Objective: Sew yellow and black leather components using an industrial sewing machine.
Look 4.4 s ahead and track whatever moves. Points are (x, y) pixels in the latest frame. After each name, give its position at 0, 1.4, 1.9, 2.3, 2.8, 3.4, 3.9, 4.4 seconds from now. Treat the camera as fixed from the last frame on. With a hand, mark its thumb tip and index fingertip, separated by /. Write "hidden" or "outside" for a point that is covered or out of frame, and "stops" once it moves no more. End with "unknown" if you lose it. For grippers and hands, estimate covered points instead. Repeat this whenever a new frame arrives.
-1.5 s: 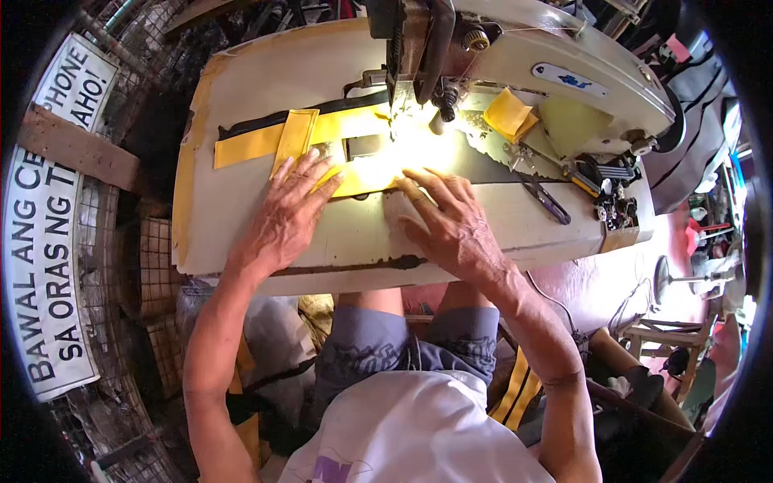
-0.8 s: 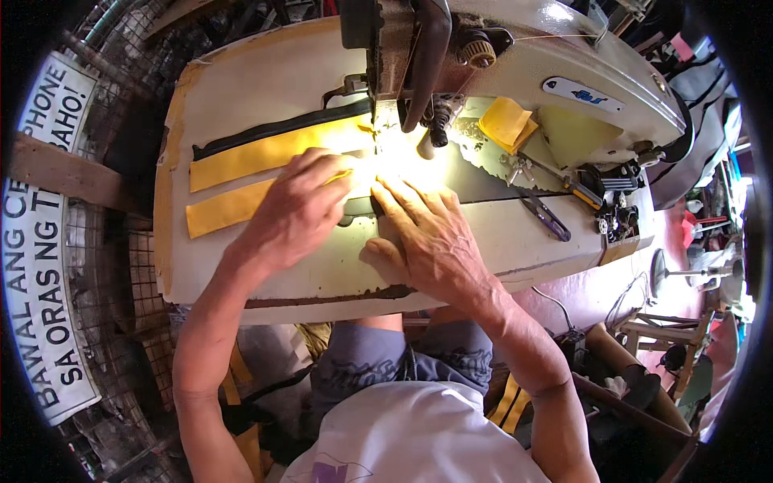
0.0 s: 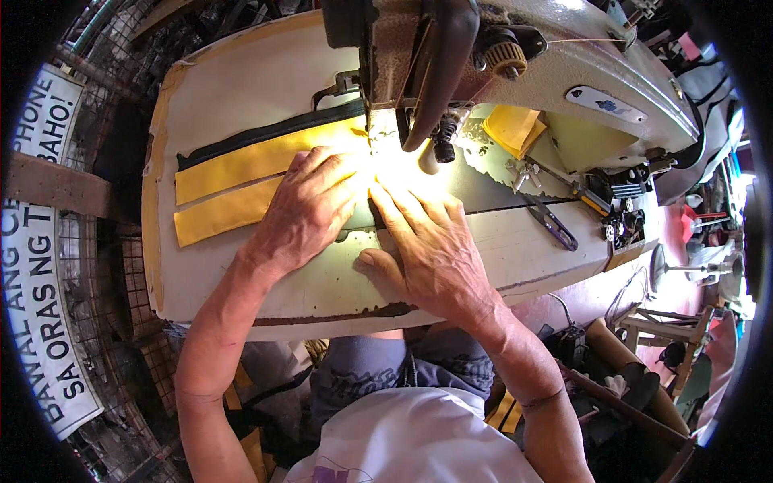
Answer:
yellow leather strip: (263, 202) (269, 179) (251, 144) (236, 128) (223, 120) (232, 124) (239, 123) (264, 179)
black zipper tape: hidden hidden hidden hidden hidden hidden (625, 479) (595, 355)
left hand: (353, 197)/(367, 174) (342, 169)/(362, 146) (287, 121)/(303, 105) (260, 110)/(272, 92) (250, 105)/(258, 89) (264, 106)/(271, 91) (263, 105)/(271, 88) (447, 355)/(452, 302)
right hand: (365, 260)/(379, 188) (693, 223)/(702, 203) (601, 408)/(608, 403) (631, 456)/(628, 455) (609, 434)/(611, 441) (617, 460)/(621, 461) (637, 476)/(647, 470) (570, 366)/(627, 333)

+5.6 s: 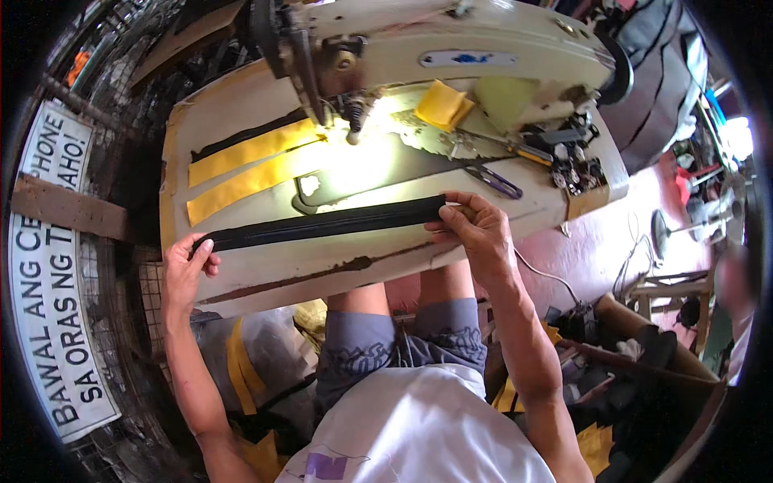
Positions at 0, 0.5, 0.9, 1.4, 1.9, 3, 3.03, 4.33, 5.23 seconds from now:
black zipper tape: (324, 225) (281, 181) (279, 178) (279, 177) (282, 175) (287, 193) (289, 194) (271, 235) (273, 264)
left hand: (211, 240)/(216, 236) (250, 200)/(249, 176) (372, 241)/(367, 222) (369, 240)/(368, 224) (368, 249)/(367, 229) (374, 260)/(374, 239) (374, 259)/(374, 239) (355, 250)/(361, 221) (371, 248)/(375, 222)
right hand: (444, 206)/(440, 197) (385, 225)/(366, 199) (393, 232)/(385, 210) (395, 237)/(382, 217) (381, 224)/(384, 218) (388, 220)/(394, 206) (388, 220)/(394, 205) (398, 190)/(410, 180) (404, 247)/(391, 218)

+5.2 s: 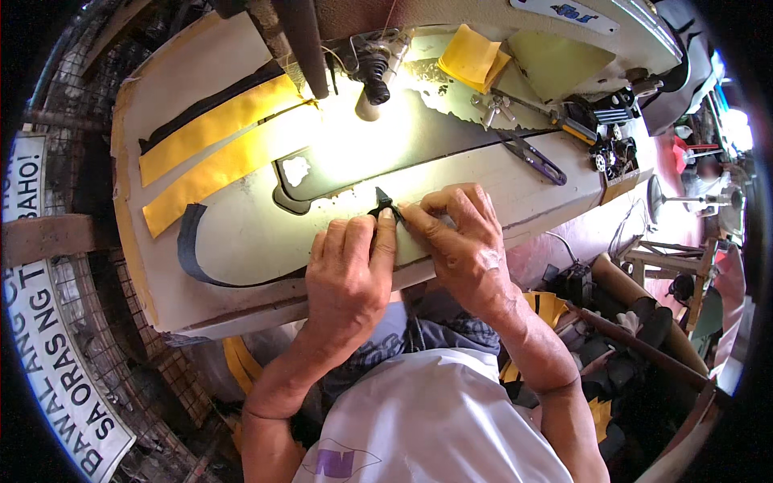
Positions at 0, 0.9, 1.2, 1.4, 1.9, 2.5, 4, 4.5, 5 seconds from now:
black zipper tape: (260, 283) (261, 278) (261, 274) (260, 273) (258, 273) (258, 264) (218, 243) (203, 259) (191, 244)
left hand: (383, 246)/(387, 214) (377, 248)/(387, 215) (377, 248)/(387, 213) (378, 250)/(388, 215) (380, 248)/(387, 218) (373, 224)/(382, 204) (357, 138)/(343, 135) (316, 145)/(320, 126) (315, 147)/(320, 123)
right hand: (424, 242)/(408, 208) (413, 229)/(412, 209) (416, 228)/(412, 208) (417, 246)/(409, 209) (414, 262)/(411, 222) (419, 227)/(413, 201) (393, 197)/(363, 160) (363, 219)/(348, 169) (331, 227)/(340, 152)

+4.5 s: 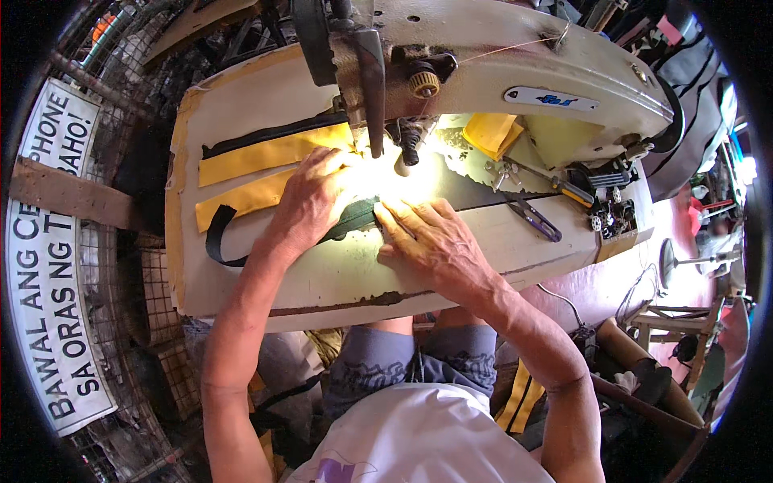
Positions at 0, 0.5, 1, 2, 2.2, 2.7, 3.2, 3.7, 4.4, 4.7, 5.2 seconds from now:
black zipper tape: (245, 260) (238, 245) (249, 232) (254, 227) stops
black sewing machine handwheel: (673, 121) (673, 121) (673, 121) (673, 121) (673, 121) (673, 121) (673, 121) (673, 121) (671, 103) (669, 111) (670, 117)
left hand: (357, 187)/(362, 172) (355, 189)/(362, 169) (354, 199)/(367, 178) (355, 201)/(367, 179) (358, 202)/(372, 178) (356, 203)/(368, 181) (356, 201)/(368, 179) (356, 191)/(369, 172) (356, 183)/(365, 165) stops
right hand: (386, 254)/(380, 211) (358, 256)/(375, 196) (354, 252)/(373, 191) (389, 236)/(385, 197) (386, 240)/(384, 200) (381, 239)/(381, 203) (380, 242)/(384, 209) (373, 240)/(382, 195) (662, 56)/(663, 52) (657, 67)/(646, 47) (695, 140)/(690, 134)

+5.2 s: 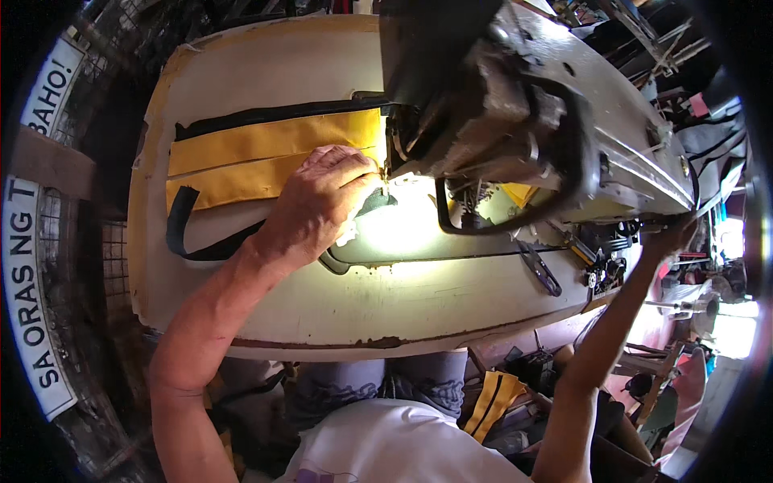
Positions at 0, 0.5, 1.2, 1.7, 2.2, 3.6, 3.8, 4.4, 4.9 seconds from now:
yellow leather strip: (263, 179) (296, 267) (340, 272) (354, 276) (356, 273) (356, 266) (357, 268) (363, 270) (359, 264)
black zipper tape: (242, 237) (267, 336) (366, 298) (384, 296) (387, 291) (386, 292) (386, 297) (394, 294) (390, 281)
left hand: (364, 197)/(376, 181) (370, 230)/(369, 217) (355, 232)/(373, 201) (371, 238)/(378, 204) (372, 236)/(375, 206) (361, 247)/(363, 212) (362, 249)/(365, 213) (368, 248)/(377, 209) (347, 347)/(369, 304)
right hand: (693, 214)/(688, 204) (510, 258)/(518, 232) (380, 260)/(388, 229) (381, 258)/(394, 214) (380, 257)/(392, 206) (386, 281)/(391, 244) (388, 281)/(389, 243) (396, 271)/(396, 232) (395, 331)/(395, 303)

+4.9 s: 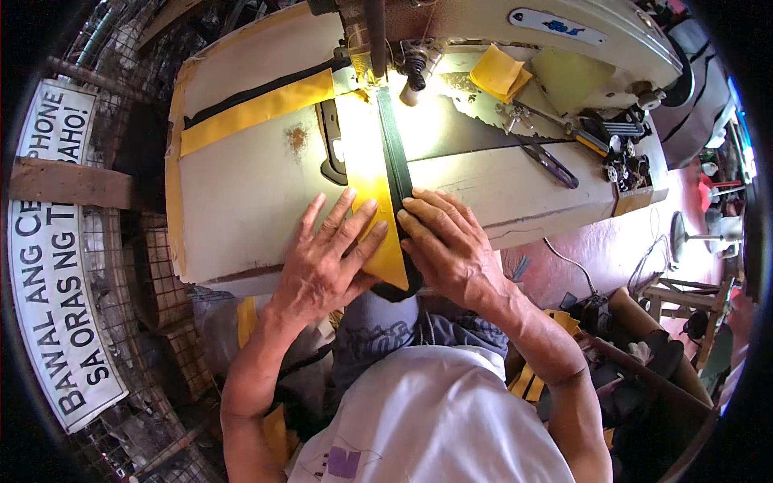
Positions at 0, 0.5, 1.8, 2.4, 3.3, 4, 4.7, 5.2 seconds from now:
yellow leather strip: (372, 191) (374, 191) (374, 184) (377, 172) (366, 140) stops
black zipper tape: (402, 199) (404, 197) (405, 181) (405, 165) (407, 157) stops
yellow leather strip with black zipper sewn on: (257, 105) (257, 105) (257, 105) (257, 105) (257, 105) (244, 150) (229, 162) (222, 155)
purple-handled thread snips: (552, 164) (552, 164) (552, 164) (552, 164) hidden (369, 130) (338, 57) (333, 120)
left hand: (375, 278)/(386, 225) (368, 255)/(388, 224) (374, 159)/(377, 136) (383, 170)/(385, 142) (356, 132)/(360, 105) (311, 54)/(304, 55) (306, 55)/(299, 57) (262, 57)/(251, 57)
right hand: (415, 249)/(407, 215) (414, 241)/(406, 212) (419, 234)/(401, 202) (414, 215)/(401, 179) (506, 181)/(510, 146) (380, 151)/(386, 128) (329, 60)/(346, 66) (348, 133)/(355, 116)

